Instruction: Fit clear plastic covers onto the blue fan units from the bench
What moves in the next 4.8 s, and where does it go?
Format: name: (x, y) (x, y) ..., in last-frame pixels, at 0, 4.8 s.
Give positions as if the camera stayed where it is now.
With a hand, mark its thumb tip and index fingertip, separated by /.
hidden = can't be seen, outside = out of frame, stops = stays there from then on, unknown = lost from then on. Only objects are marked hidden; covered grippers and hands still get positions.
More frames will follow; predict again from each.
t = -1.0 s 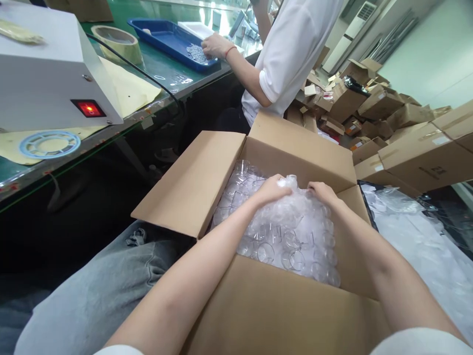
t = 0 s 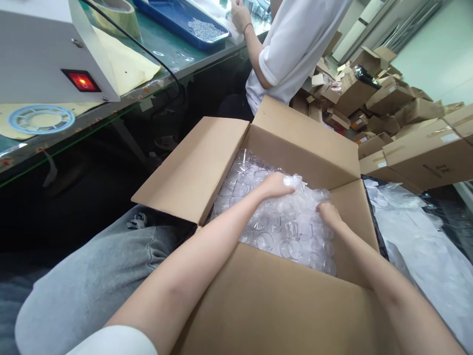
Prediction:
crumpled translucent plastic wrap: (296, 200) (309, 189)
left hand: (291, 193)/(287, 194) (310, 190)/(308, 174)
right hand: (311, 210)/(313, 208) (346, 167)/(336, 175)

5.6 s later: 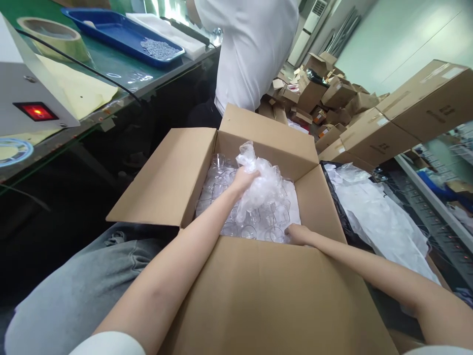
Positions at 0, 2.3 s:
crumpled translucent plastic wrap: (262, 187) (261, 210)
left hand: (259, 168)/(259, 169) (272, 195)/(270, 190)
right hand: (282, 238)/(283, 235) (299, 180)/(274, 190)

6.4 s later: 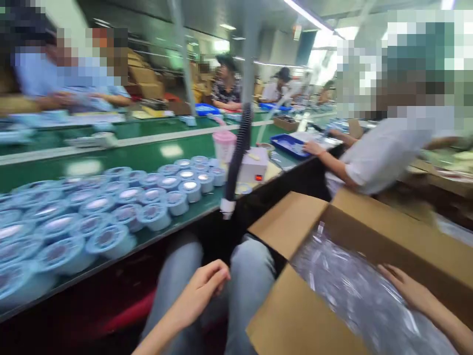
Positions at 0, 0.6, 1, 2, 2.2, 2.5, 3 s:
light blue cylindrical fan unit: hidden (92, 254) (83, 277) (195, 275) (193, 277) (194, 281) (197, 282)
left hand: (228, 268)/(225, 283) (132, 259)/(124, 238) (109, 265)/(111, 258) (202, 294)/(209, 256) (197, 291)/(205, 254) (197, 313)/(205, 254) (199, 320)/(207, 258)

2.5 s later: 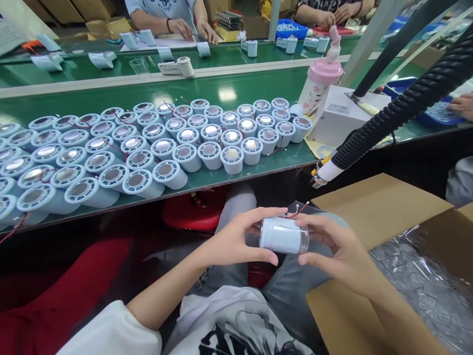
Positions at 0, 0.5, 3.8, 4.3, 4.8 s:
light blue cylindrical fan unit: (280, 236) (283, 239) hidden (23, 166) (23, 166)
clear plastic cover: (293, 238) (297, 241) hidden (37, 167) (37, 167)
light blue cylindrical fan unit: (169, 175) (169, 175) (169, 175) (173, 182) (199, 210)
right hand: (296, 257)/(295, 226) (303, 244)/(297, 225) unknown

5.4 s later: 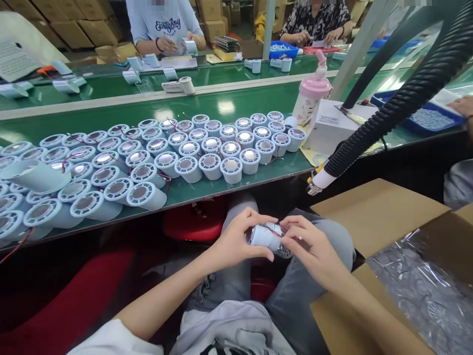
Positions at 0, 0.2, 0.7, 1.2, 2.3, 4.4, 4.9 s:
light blue cylindrical fan unit: (266, 238) (275, 243) (276, 239) (279, 245) (281, 251) hidden (168, 121)
clear plastic cover: (285, 244) (288, 246) (289, 241) (290, 246) (296, 253) hidden (168, 126)
left hand: (277, 259)/(276, 223) (279, 268)/(283, 225) (276, 265)/(278, 215) (273, 277)/(283, 222) (274, 277)/(290, 235) unknown
right hand: (284, 241)/(287, 253) (293, 230)/(297, 249) (290, 259)/(286, 231) (293, 256)/(288, 232) (300, 227)/(285, 248) unknown

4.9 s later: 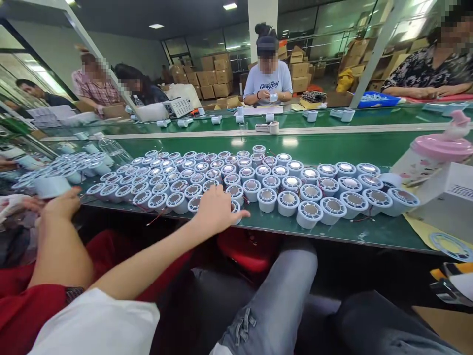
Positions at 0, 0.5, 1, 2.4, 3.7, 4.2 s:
light blue cylindrical fan unit: (231, 210) (271, 251) (334, 308) (359, 319) (361, 327) (360, 319)
clear plastic cover: hidden (370, 339) (377, 326) (383, 334) (389, 346) (380, 330)
left hand: (248, 207)/(228, 203) (270, 242)/(275, 240) (353, 339)/(361, 301) outside/(373, 295) outside/(375, 306) outside/(367, 288)

